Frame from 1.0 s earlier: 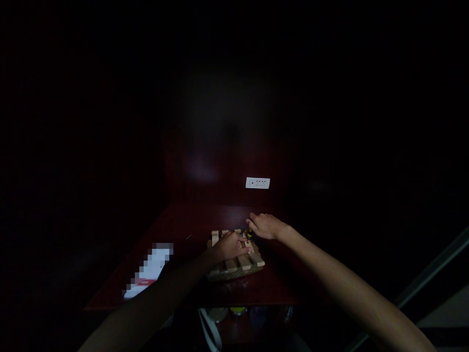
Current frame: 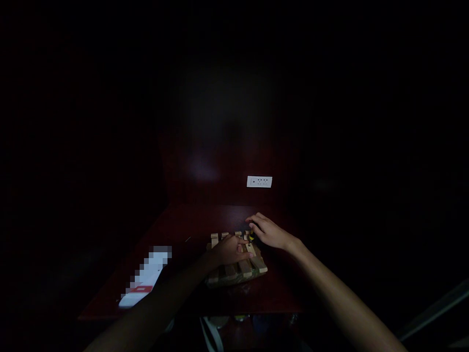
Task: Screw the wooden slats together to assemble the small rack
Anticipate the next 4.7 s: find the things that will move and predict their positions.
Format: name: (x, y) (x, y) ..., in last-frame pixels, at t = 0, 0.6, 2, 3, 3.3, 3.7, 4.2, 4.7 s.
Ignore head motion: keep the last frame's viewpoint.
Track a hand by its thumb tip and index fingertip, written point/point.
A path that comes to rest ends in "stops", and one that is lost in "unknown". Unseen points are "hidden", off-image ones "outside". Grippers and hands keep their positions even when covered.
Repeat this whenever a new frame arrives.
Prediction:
left hand: (253, 255)/(248, 251) (240, 281)/(246, 264) (250, 261)/(254, 260) (242, 263)/(251, 257) stops

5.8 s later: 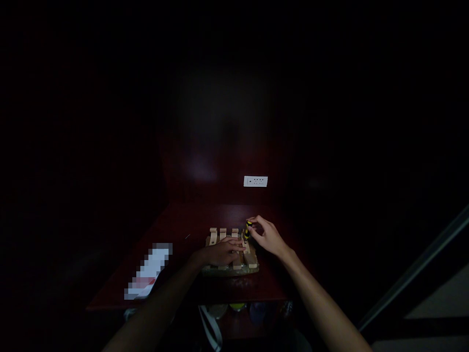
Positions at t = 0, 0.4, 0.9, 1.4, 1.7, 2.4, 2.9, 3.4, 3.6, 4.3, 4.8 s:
yellow and black screwdriver: (248, 231) (249, 230) (258, 224) (265, 235) (262, 232) (268, 236) (267, 247) (271, 258) (271, 260) (265, 253) (263, 250)
small wooden slatted rack: (230, 251) (230, 250) (230, 250) (230, 250) (230, 250) (230, 250) (230, 250) (227, 257) (226, 259) (225, 258) (226, 262)
small metal screw: (188, 236) hidden hidden hidden (213, 210) (254, 233) (254, 245) (254, 254) (254, 255) (251, 251) (248, 251)
right hand: (250, 227)/(249, 225) (250, 229)/(249, 223) (260, 223)/(260, 213) (266, 231)/(263, 222) (264, 234)/(260, 226) (258, 234)/(255, 236) (258, 244)/(257, 247) (259, 254)/(257, 257) (259, 255)/(257, 258) (256, 252)/(253, 254) (253, 249)/(248, 250)

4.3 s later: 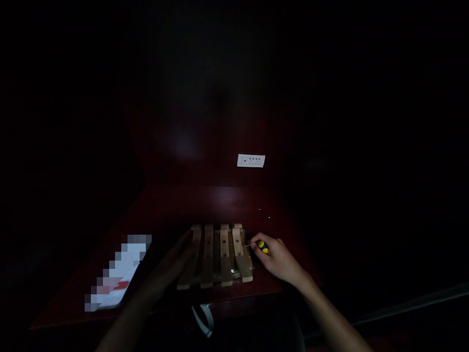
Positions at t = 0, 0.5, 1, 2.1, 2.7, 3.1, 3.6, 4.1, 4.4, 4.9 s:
yellow and black screwdriver: (264, 247) (263, 245) (259, 253) (256, 255) (254, 250) (278, 235) (263, 229) (259, 229) (266, 228) (256, 243)
small metal screw: (248, 245) (244, 244) (241, 251) (239, 251) (240, 250) stops
left hand: (194, 242)/(194, 230) (197, 275)/(208, 272) unknown
right hand: (254, 247)/(250, 248) (251, 244)/(244, 244) (249, 254)/(241, 250) (247, 257)/(241, 250) (246, 253)/(240, 243) (263, 230)/(259, 236) (255, 215)/(255, 231) (252, 215)/(253, 230) (254, 217)/(258, 231) (242, 246)/(247, 254)

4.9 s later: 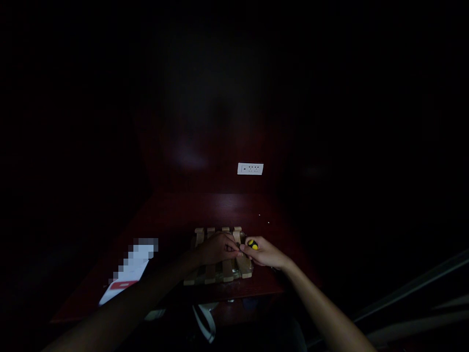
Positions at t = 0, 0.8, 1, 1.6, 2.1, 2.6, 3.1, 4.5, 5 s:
yellow and black screwdriver: (254, 245) (251, 245) (252, 246) (250, 246) (251, 246) (252, 245) (251, 243) (247, 231) (241, 234)
right hand: (241, 247)/(246, 256) (239, 248)/(244, 258) (240, 249)/(245, 259) (239, 252)/(242, 257) (239, 253)/(241, 257) (240, 250)/(245, 258) (241, 248)/(246, 253) (248, 215)/(244, 230) (238, 222)/(242, 229)

